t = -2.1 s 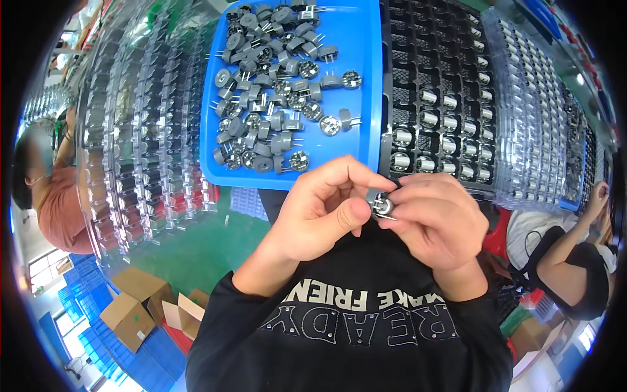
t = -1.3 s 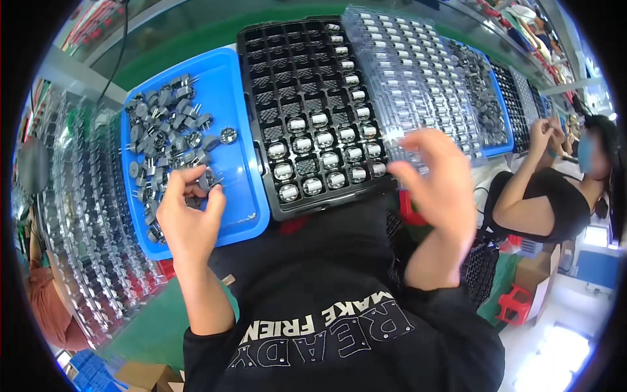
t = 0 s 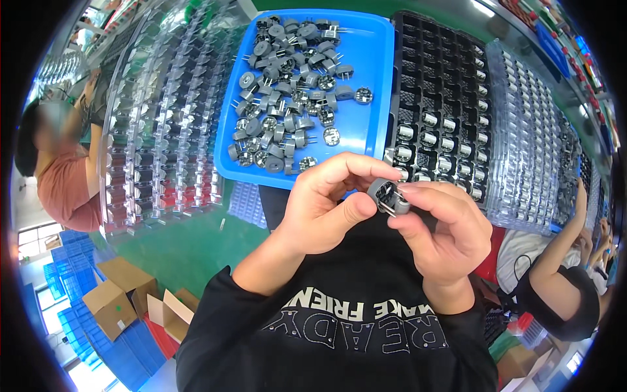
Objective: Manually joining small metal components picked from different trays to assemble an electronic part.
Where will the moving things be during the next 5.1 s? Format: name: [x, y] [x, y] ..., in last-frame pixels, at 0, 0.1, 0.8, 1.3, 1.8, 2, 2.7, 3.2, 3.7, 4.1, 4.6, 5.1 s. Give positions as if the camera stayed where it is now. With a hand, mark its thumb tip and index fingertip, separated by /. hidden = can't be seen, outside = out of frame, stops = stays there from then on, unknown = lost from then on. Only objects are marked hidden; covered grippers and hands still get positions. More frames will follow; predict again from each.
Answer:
silver cylindrical motor: [400, 203] [392, 204] [385, 196] [399, 149] [408, 113] stops
gray round pronged base: [363, 95] [363, 95] [363, 95] [368, 98] [348, 93] [342, 94] [360, 130] [372, 152] [375, 166] [378, 162] hidden hidden
silver cylindrical motor: hidden hidden hidden hidden hidden hidden [512, 171] [391, 168] [382, 175] [383, 165] [431, 145] [466, 130]
left hand: [373, 209]/[387, 170] [370, 210]/[384, 171] [380, 213]/[376, 176] [363, 107]/[366, 82] [346, 88]/[346, 72] [334, 99]/[328, 68] [372, 144]/[377, 114] [361, 150]/[376, 127] [374, 177]/[373, 135] [381, 179]/[376, 132] [341, 100]/[344, 88] [288, 83]/[300, 72]
right hand: [391, 216]/[408, 190] [380, 223]/[399, 191] [378, 207]/[396, 196] [413, 112]/[414, 111] [507, 158]/[517, 151] [521, 168]/[529, 169] [517, 171]/[516, 162] [378, 181]/[398, 152] [370, 187]/[388, 161] [385, 176]/[396, 171] [479, 133]/[480, 131] [520, 177]/[528, 155]

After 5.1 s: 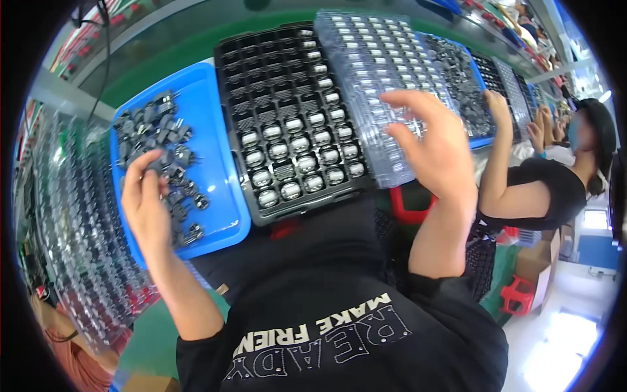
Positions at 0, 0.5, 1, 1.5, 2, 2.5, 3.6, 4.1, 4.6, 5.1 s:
gray round pronged base: hidden [184, 193] [216, 193] [225, 197] [210, 210] [215, 208] [217, 221] [237, 226] hidden hidden
silver cylindrical motor: hidden hidden hidden hidden hidden hidden [238, 218] [248, 222] [269, 195] [289, 171]
left hand: [153, 167]/[158, 152] [180, 198]/[185, 170] [203, 196]/[220, 166] [219, 204]/[229, 175] [198, 219]/[208, 190] [205, 218]/[214, 189] [216, 234]/[217, 195] [241, 236]/[227, 208] [195, 166]/[192, 145] [178, 171]/[177, 150]
right hand: [397, 128]/[394, 102] [437, 154]/[443, 148] [447, 152]/[449, 149] [447, 154]/[447, 153] [435, 158]/[441, 153] [443, 159]/[444, 153] [227, 240]/[220, 211] [248, 231]/[253, 218] [310, 171]/[307, 163] [414, 132]/[422, 126]

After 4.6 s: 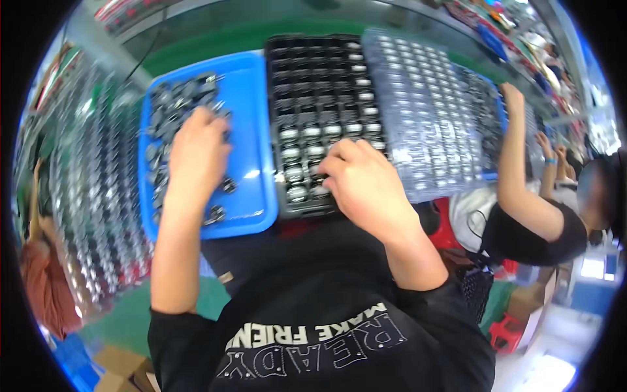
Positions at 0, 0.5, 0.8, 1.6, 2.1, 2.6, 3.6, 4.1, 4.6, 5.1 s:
silver cylindrical motor: [299, 190] [321, 170] [321, 170] hidden hidden hidden hidden hidden hidden hidden
gray round pronged base: hidden [211, 139] [217, 166] [277, 197] [266, 200] [271, 205] hidden hidden hidden hidden
silver cylindrical motor: hidden hidden hidden [280, 202] [260, 212] [267, 213] hidden hidden [349, 110] [349, 110]
gray round pronged base: hidden hidden hidden hidden hidden hidden hidden [224, 108] [212, 172] [232, 174]
left hand: [227, 148]/[228, 128] [212, 149]/[215, 128] [204, 157]/[221, 154] [267, 206]/[265, 152] [255, 209]/[257, 152] [264, 210]/[261, 162] [226, 126]/[225, 100] [230, 118]/[223, 101] [225, 179]/[220, 158] [227, 181]/[231, 145]
right hand: [341, 174]/[341, 165] [440, 154]/[447, 150] [441, 163]/[441, 155] [284, 217]/[289, 186] [274, 223]/[275, 193] [278, 223]/[280, 196] [367, 106]/[368, 103] [391, 63]/[404, 58] [394, 69]/[396, 66] [365, 92]/[356, 81]

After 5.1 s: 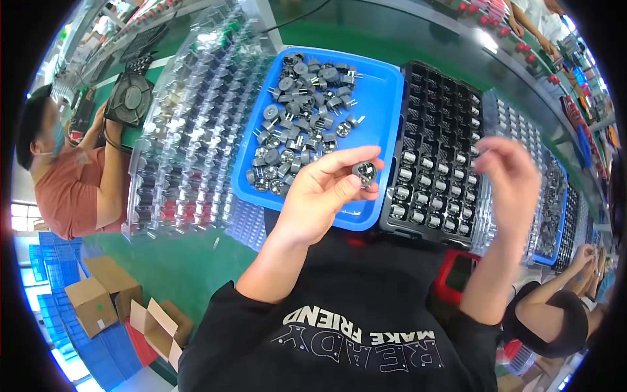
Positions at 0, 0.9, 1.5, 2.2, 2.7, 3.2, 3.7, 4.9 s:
gray round pronged base: [364, 173] [379, 200] hidden hidden hidden hidden hidden hidden
silver cylindrical motor: [476, 152] [389, 201] hidden hidden [449, 152] stops
gray round pronged base: hidden hidden hidden [347, 135] [375, 176] [392, 199] [392, 201] hidden
silver cylindrical motor: hidden hidden hidden hidden hidden [402, 207] [402, 209] [433, 145]
gray round pronged base: hidden hidden hidden [376, 126] [376, 126] [376, 126] [376, 126] [365, 112]
left hand: [360, 178]/[371, 147] [378, 214]/[386, 183] [357, 129]/[358, 114] [341, 140]/[347, 126] [373, 186]/[380, 152] [389, 210]/[401, 179] [388, 212]/[399, 184] [361, 122]/[367, 107]
right hand: [485, 154]/[482, 141] [383, 216]/[399, 202] [449, 153]/[449, 151] [518, 156]/[519, 158] [514, 162]/[512, 155] [392, 215]/[409, 191] [389, 220]/[406, 195] [474, 132]/[477, 118]

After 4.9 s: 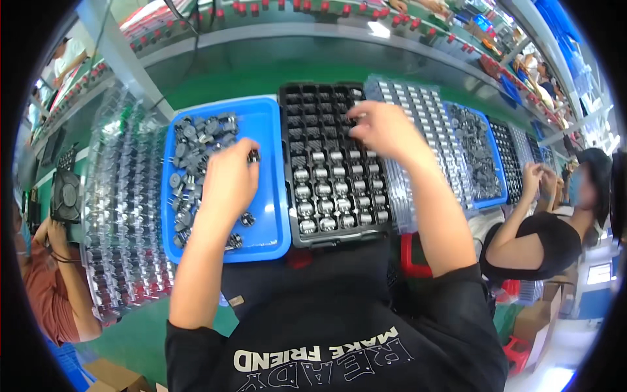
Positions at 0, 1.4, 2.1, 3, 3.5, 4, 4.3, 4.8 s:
gray round pronged base: [253, 156] [273, 215] [275, 226] hidden hidden hidden hidden hidden
silver cylindrical motor: hidden [293, 221] [287, 227] [340, 146] stops
gray round pronged base: hidden hidden hidden hidden [217, 179] [241, 201] [281, 204] [279, 230]
silver cylindrical motor: hidden hidden hidden hidden hidden hidden [322, 213] [289, 238]
left hand: [254, 166]/[255, 150] [260, 216]/[268, 194] [276, 235]/[272, 211] [239, 184]/[238, 171] [220, 184]/[214, 172] [235, 207]/[237, 181] [276, 216]/[281, 183] [253, 211]/[293, 218]
right hand: [363, 130]/[364, 116] [290, 230]/[293, 208] [283, 238]/[291, 218] [364, 128]/[368, 124] [389, 110]/[394, 109] [384, 118]/[380, 110] [330, 223]/[327, 206] [295, 256]/[302, 228]

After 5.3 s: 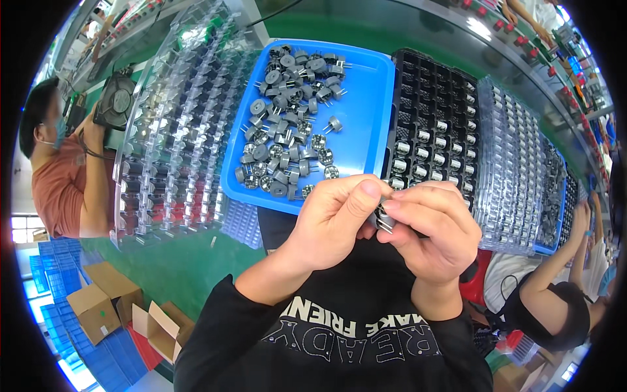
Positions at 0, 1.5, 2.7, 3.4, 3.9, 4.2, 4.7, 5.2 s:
silver cylindrical motor: [387, 220] [406, 130] stops
gray round pronged base: hidden [315, 144] [381, 165] [380, 196] [379, 204] [379, 205] [384, 196] hidden
silver cylindrical motor: hidden hidden [412, 191] [393, 201] [390, 206] [391, 207] [390, 197] hidden
left hand: [374, 183]/[396, 205] [305, 126]/[322, 128] [363, 172]/[377, 148] [372, 209]/[371, 168] [368, 212]/[373, 181] [375, 218]/[372, 182] [380, 208]/[387, 204] [332, 182]/[337, 154]
right hand: [373, 234]/[394, 205] [500, 124]/[507, 127] [405, 201]/[420, 176] [376, 215]/[404, 189] [369, 227]/[400, 198] [369, 227]/[400, 197] [387, 210]/[398, 200] [429, 121]/[425, 115]

